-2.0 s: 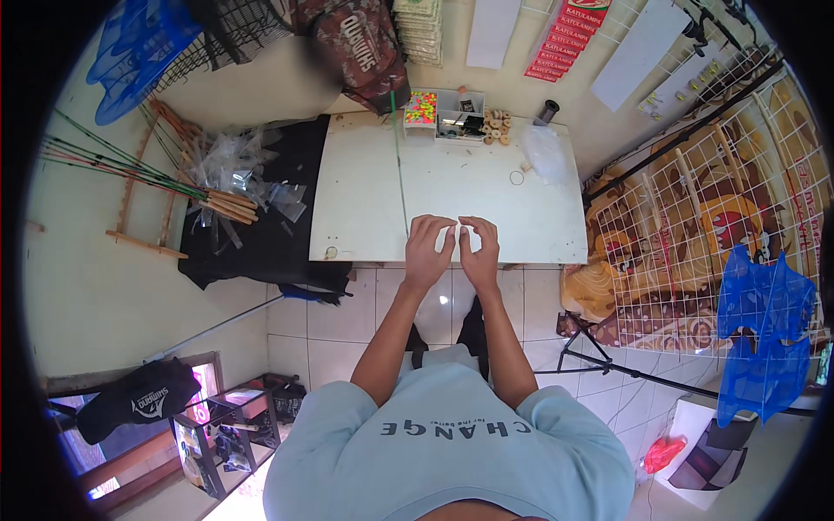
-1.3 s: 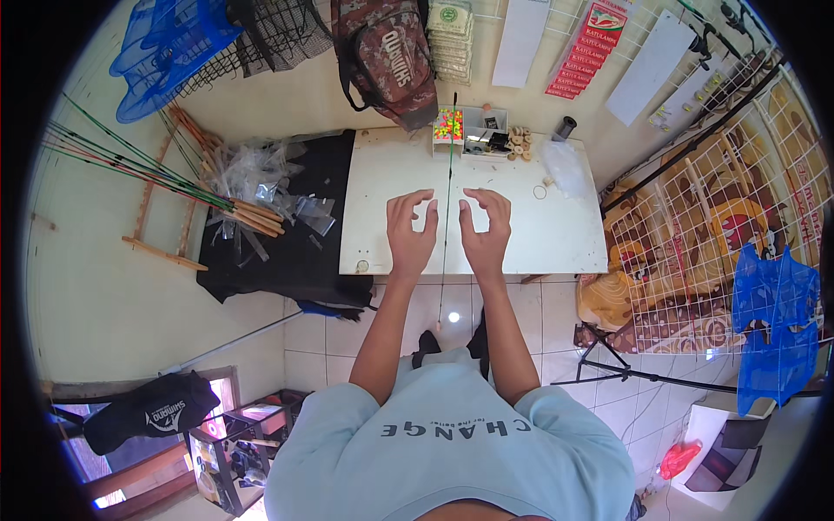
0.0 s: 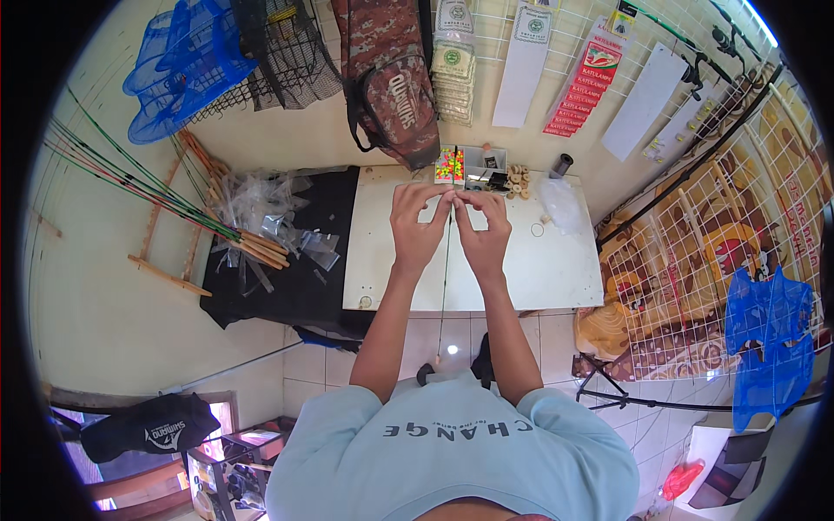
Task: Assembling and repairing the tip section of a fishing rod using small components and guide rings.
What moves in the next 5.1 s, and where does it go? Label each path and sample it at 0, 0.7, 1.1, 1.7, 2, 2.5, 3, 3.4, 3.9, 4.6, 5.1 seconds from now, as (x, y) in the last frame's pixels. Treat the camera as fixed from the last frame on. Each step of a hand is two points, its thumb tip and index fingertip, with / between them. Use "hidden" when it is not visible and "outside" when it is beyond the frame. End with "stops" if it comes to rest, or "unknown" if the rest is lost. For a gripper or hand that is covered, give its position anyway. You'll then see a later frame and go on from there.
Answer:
thin green fishing rod: (447, 254) (449, 246) (449, 241) (454, 237) stops
left hand: (451, 198)/(448, 189) (456, 180)/(457, 168) (457, 168)/(454, 152) (461, 165)/(457, 143) (459, 163)/(458, 144) (462, 162)/(461, 146) (463, 162)/(463, 149) (465, 164)/(465, 150) (461, 166)/(462, 152) (457, 162)/(457, 153) (458, 159)/(457, 152)
right hand: (455, 205)/(460, 193) (465, 184)/(470, 176) (466, 175)/(471, 167) (470, 165)/(474, 157) (470, 161)/(472, 155) (472, 156)/(469, 156) (472, 159)/(471, 162) (475, 158)/(473, 165) (474, 157)/(472, 163) (470, 160)/(466, 159) (470, 164)/(468, 156)

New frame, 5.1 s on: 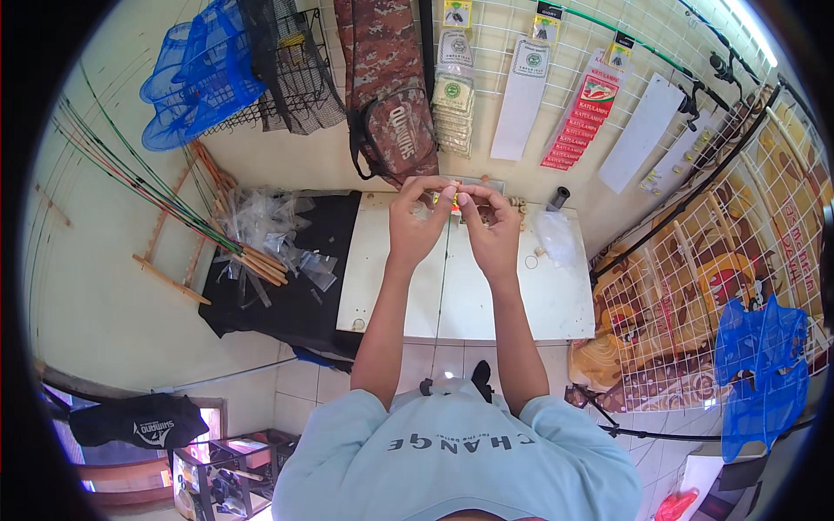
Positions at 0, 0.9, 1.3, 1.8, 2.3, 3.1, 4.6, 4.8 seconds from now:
thin green fishing rod: (444, 271) (450, 269) (451, 260) (449, 255) (443, 268) (437, 288) (444, 317) (447, 316)
left hand: (449, 192)/(449, 186) (454, 178)/(453, 166) (452, 188)/(448, 173) (452, 182)/(455, 171) (451, 186)/(451, 174) (449, 198)/(445, 174) (447, 245)/(444, 235) (453, 263)/(453, 257)
right hand: (460, 198)/(459, 190) (459, 185)/(457, 176) (460, 179)/(457, 171) (469, 191)/(466, 187) (461, 209)/(458, 205) (459, 216)/(457, 208) (470, 245)/(474, 228) (477, 258)/(478, 244)

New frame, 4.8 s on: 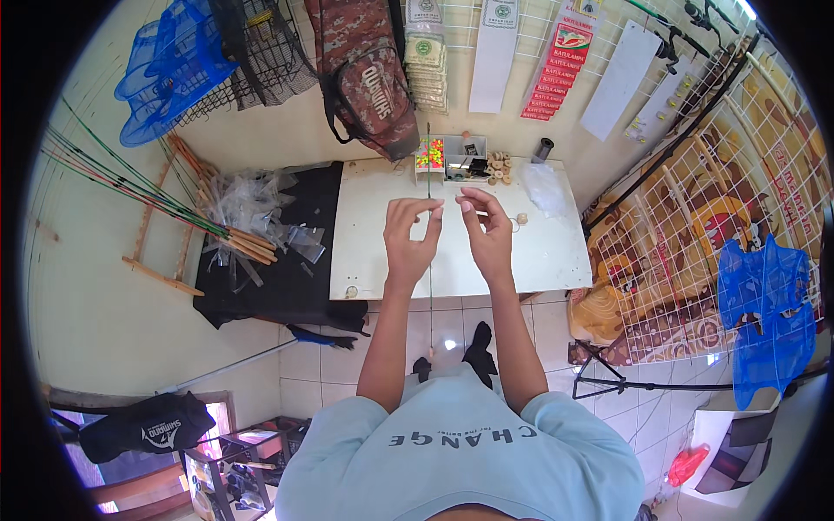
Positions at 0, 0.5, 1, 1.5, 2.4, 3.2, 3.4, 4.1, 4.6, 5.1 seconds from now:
thin green fishing rod: (430, 237) (443, 191) (430, 198) (427, 201) (427, 201) (427, 201) (427, 201) (429, 200) (446, 177) (443, 163)
small yellow bead: hidden hidden hidden hidden hidden hidden hidden hidden (500, 182) (489, 202)
left hand: (439, 211)/(438, 204) (480, 232)/(483, 225) (471, 191)/(471, 188) (442, 183)/(437, 172) (432, 186)/(428, 179) (432, 189)/(427, 180) (432, 189)/(425, 179) (470, 182)/(470, 176) (496, 188)/(495, 182) (489, 208)/(487, 199)
right hand: (464, 205)/(464, 191) (494, 222)/(489, 217) (486, 195)/(483, 192) (450, 182)/(448, 177) (440, 180)/(438, 174) (436, 184)/(438, 180) (437, 175)/(439, 169) (476, 180)/(478, 177) (501, 189)/(504, 181) (490, 211)/(494, 199)

